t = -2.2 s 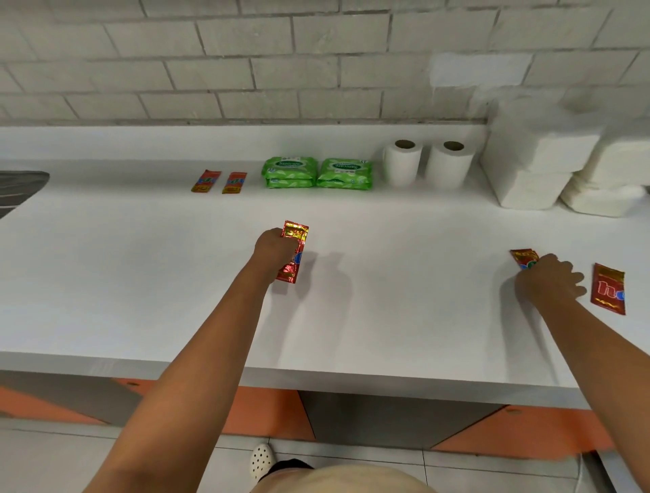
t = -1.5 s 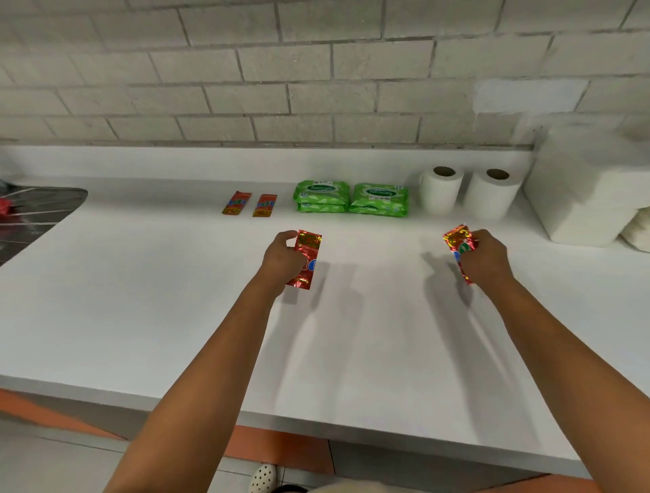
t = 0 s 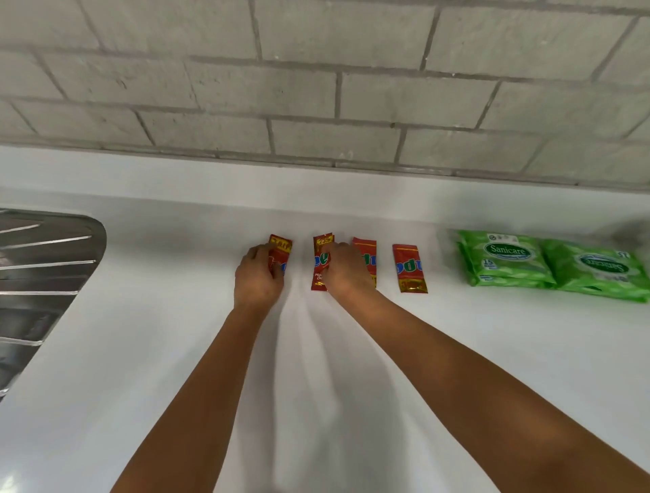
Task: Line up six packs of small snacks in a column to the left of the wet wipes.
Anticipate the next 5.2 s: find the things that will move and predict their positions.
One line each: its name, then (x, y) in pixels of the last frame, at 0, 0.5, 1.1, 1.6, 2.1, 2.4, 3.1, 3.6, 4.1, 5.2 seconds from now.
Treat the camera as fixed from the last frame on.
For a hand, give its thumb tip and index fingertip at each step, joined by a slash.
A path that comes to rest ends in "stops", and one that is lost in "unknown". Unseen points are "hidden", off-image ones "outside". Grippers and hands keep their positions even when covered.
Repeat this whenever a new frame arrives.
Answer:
red and gold snack packet: outside outside outside outside outside outside outside outside (412, 295) (240, 258)
left hand: (273, 265)/(270, 247) (272, 250)/(263, 238) (495, 284)/(496, 264) outside outside outside outside (544, 386)/(524, 347) (294, 321)/(287, 295) (216, 295)/(198, 272)
right hand: (324, 271)/(327, 250) (325, 251)/(329, 237) (557, 283)/(550, 261) outside outside outside outside outside (417, 311)/(408, 291) (246, 273)/(250, 255)

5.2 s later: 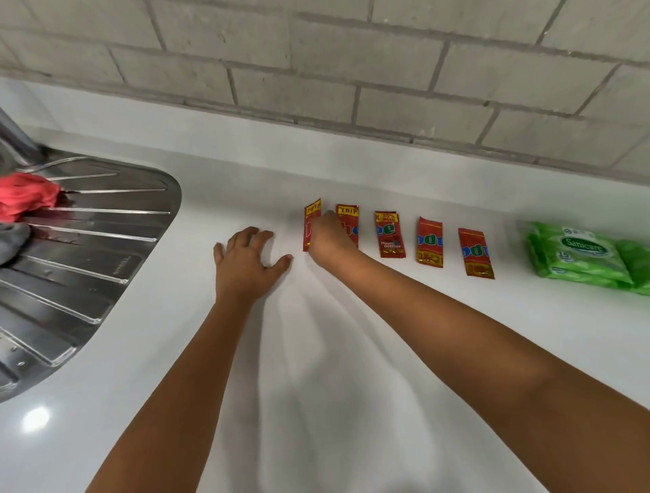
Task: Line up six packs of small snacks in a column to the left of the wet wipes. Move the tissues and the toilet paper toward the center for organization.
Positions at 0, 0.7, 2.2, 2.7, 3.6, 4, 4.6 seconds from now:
left hand: (287, 256)/(269, 233) (285, 257)/(268, 237) outside outside outside outside outside
right hand: (316, 239)/(318, 222) (322, 238)/(325, 215) outside outside outside outside outside

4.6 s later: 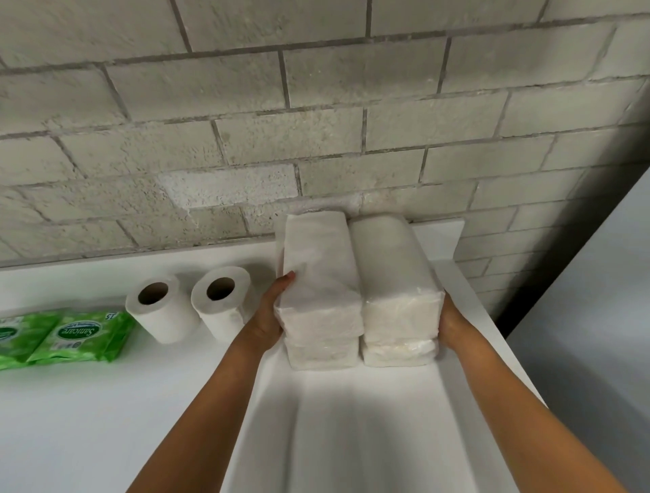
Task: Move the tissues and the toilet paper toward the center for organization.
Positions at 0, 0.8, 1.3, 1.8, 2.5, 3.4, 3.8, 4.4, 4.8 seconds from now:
left hand: (306, 283)/(316, 280) (326, 356)/(299, 313) (325, 359)/(307, 316) (269, 251)/(295, 249) (289, 252)/(318, 263) (292, 286)/(308, 297) (312, 343)/(296, 308) (323, 356)/(306, 319) (308, 360)/(303, 317)
right hand: (418, 280)/(405, 291) (389, 362)/(409, 318) (384, 354)/(408, 318) (440, 269)/(422, 264) (416, 259)/(399, 267) (417, 285)/(411, 298) (416, 323)/(420, 304) (386, 346)/(407, 312) (399, 340)/(412, 309)

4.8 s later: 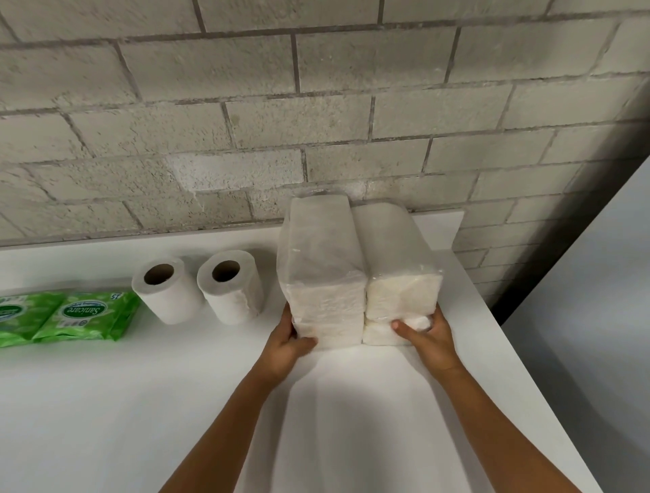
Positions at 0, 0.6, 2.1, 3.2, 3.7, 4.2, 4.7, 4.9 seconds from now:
stack of white tissue packs: (323, 271) (324, 273) (358, 267) stops
stack of white tissue packs: (399, 273) (400, 274) (416, 269) stops
left hand: (312, 340)/(307, 300) (288, 245)/(317, 253) (71, 299)/(76, 279) (183, 304)/(127, 269) (186, 305)/(172, 281) (179, 311)/(165, 289) stops
right hand: (399, 323)/(413, 295) (419, 280)/(403, 290) (188, 270)/(178, 253) (220, 316)/(270, 275) (220, 311)/(249, 284) (224, 313)/(251, 288) stops

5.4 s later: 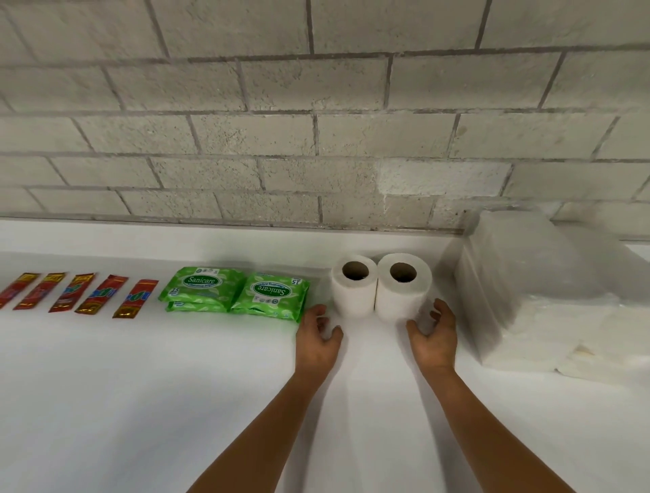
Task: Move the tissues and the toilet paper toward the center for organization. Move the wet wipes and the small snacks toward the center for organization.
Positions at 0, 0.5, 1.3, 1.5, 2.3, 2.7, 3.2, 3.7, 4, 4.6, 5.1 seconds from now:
left hand: (339, 330)/(326, 313) (244, 353)/(251, 339) (151, 317)/(140, 304) (162, 298)/(153, 289) (183, 287)/(179, 274) stops
right hand: (408, 323)/(434, 304) (320, 382)/(330, 362) (277, 335)/(309, 316) (265, 317)/(303, 299) (273, 309)/(300, 287) (278, 310)/(291, 290) (274, 312)/(289, 297) (280, 316)/(289, 294) (281, 314)/(286, 289) (282, 309)/(290, 293) (283, 318)/(298, 291)

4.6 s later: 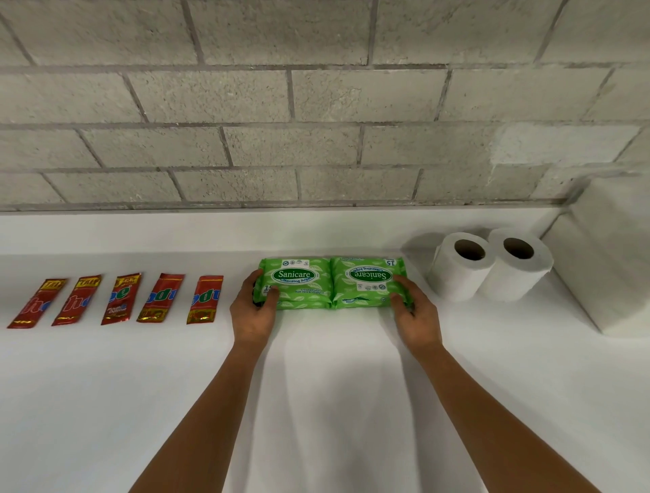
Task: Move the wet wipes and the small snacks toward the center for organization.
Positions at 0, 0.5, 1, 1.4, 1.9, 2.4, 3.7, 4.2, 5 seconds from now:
left hand: (273, 286)/(261, 271) (273, 287)/(260, 270) (261, 286)/(259, 276) (265, 285)/(255, 273) (274, 294)/(260, 277) (264, 292)/(256, 279) (220, 345)/(225, 325) (129, 332)/(137, 315) (168, 311)/(175, 291)
right hand: (392, 296)/(392, 278) (387, 305)/(397, 275) (391, 306)/(396, 276) (388, 305)/(397, 276) (387, 302)/(398, 277) (389, 302)/(399, 277) (324, 353)/(345, 325) (187, 355)/(192, 338) (179, 330)/(196, 305)

